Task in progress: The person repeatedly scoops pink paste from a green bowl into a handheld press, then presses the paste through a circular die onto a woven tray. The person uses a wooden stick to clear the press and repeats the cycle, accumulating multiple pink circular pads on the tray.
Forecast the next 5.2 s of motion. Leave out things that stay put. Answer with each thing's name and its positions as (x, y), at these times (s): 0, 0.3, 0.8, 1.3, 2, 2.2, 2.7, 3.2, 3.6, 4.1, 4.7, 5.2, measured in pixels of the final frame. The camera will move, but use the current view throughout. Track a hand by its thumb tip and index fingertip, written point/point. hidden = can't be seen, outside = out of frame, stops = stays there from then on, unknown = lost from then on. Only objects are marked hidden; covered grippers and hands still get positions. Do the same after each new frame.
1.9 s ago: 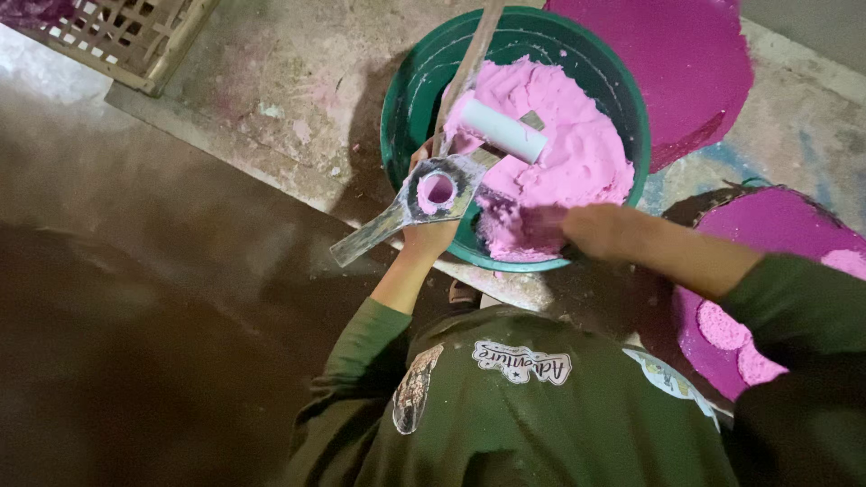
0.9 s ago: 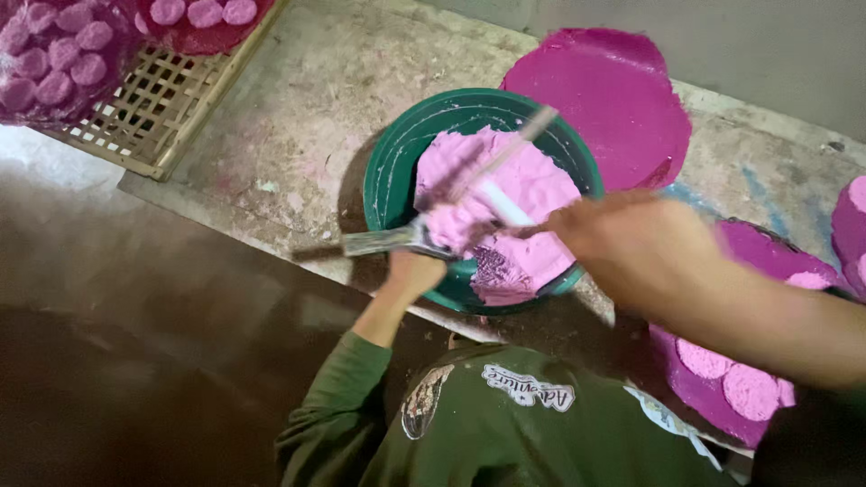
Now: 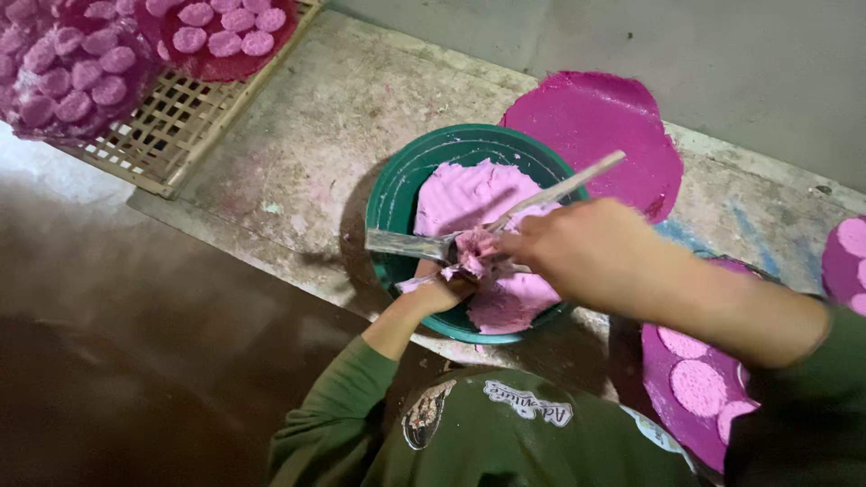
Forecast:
wooden handheld press with metal barrel: (467, 248) (459, 247) (453, 255) (446, 248) (423, 214) (417, 206) (366, 173) (514, 292) (523, 356) (672, 383) (766, 467) (654, 455)
wooden scooping stick: (498, 249) (518, 249) (502, 254) (501, 252) (501, 270) (501, 274) (502, 281) (493, 306) (480, 346) stops
round magenta mesh tray with pink pads: (710, 363) (710, 363) (710, 363) (710, 363) (710, 363) (710, 363) (710, 363) (710, 363) (710, 363) (710, 363) (605, 368) (655, 405)
left hand: (480, 274)/(483, 247) (480, 267)/(474, 245) (471, 268)/(469, 228) (466, 252)/(461, 214) (442, 213)/(436, 182) (447, 218)/(423, 169) (393, 194)/(388, 181) (494, 331)/(512, 297) (514, 384)/(535, 351) (554, 345)/(543, 286) (533, 280)/(553, 253) (605, 341)/(644, 325)
right hand: (535, 254)/(504, 243) (598, 255)/(566, 238) (574, 279)/(559, 259) (574, 275)/(555, 250) (492, 276)/(482, 240) (515, 268)/(504, 237) (511, 291)/(498, 269) (597, 270)/(592, 198) (538, 388)/(546, 365) outside/(656, 402) outside/(723, 477) outside

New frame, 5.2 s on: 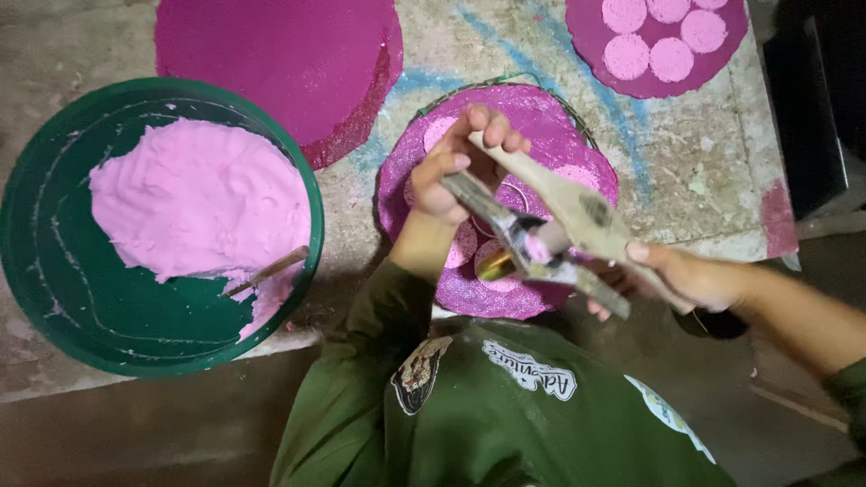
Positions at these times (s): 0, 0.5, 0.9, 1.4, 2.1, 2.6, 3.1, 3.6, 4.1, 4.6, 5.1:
wooden handheld press with metal barrel: (555, 230) (543, 193) (524, 201) (519, 182) (526, 174) (571, 170) (674, 214) (670, 205) (647, 179) (666, 180) (669, 178)
round magenta mesh tray with pink pads: (497, 200) (497, 200) (497, 200) (497, 200) (497, 200) (497, 200) (497, 200) (477, 192) (455, 163) (457, 144) (468, 146)
thin white ring mold: (501, 211) (501, 211) (501, 211) (501, 211) (501, 211) (489, 207) (490, 178) (517, 153) stops
left hand: (458, 159)/(481, 119) (421, 127)/(440, 126) (411, 137)/(427, 142) (416, 97)/(424, 109) (426, 96)/(436, 103) (478, 194)/(458, 158) (492, 208)/(466, 134) (398, 244)/(352, 216) (353, 173)/(331, 156) (398, 213)/(380, 198) (367, 159)/(349, 132)
right hand: (624, 240)/(585, 280) (593, 215)/(600, 266) (570, 223)/(590, 275) (558, 212)/(554, 216) (564, 196)/(585, 236) (611, 224)/(568, 214) (682, 276)/(641, 244) (668, 270)/(630, 230) (655, 239)/(612, 213) (671, 244)/(632, 215) (673, 241)/(628, 218)

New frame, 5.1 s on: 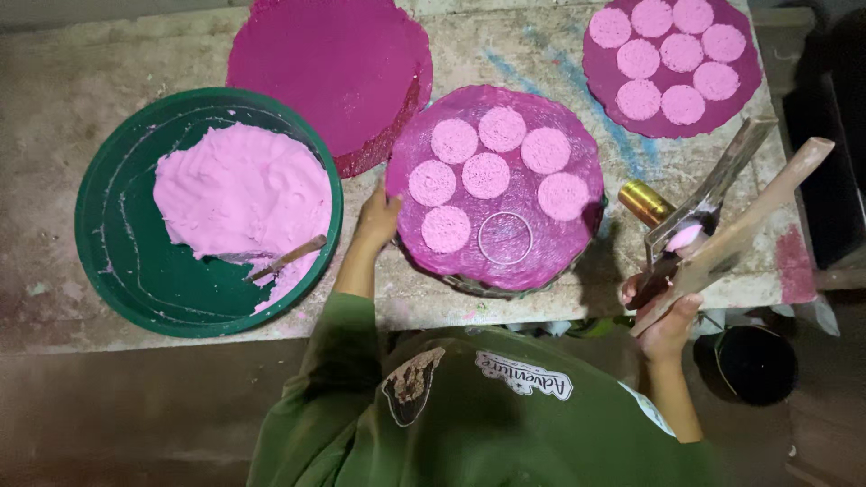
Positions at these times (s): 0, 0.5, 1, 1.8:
wooden handheld press with metal barrel: (700, 235) (695, 239) (564, 214) (528, 213)
left hand: (400, 193)/(386, 167) (481, 234)/(484, 216) (489, 161)/(506, 138) (426, 159)/(447, 177)
right hand: (701, 301)/(655, 272) (698, 304)/(651, 266) (606, 254)/(586, 282) (564, 226)/(588, 255)

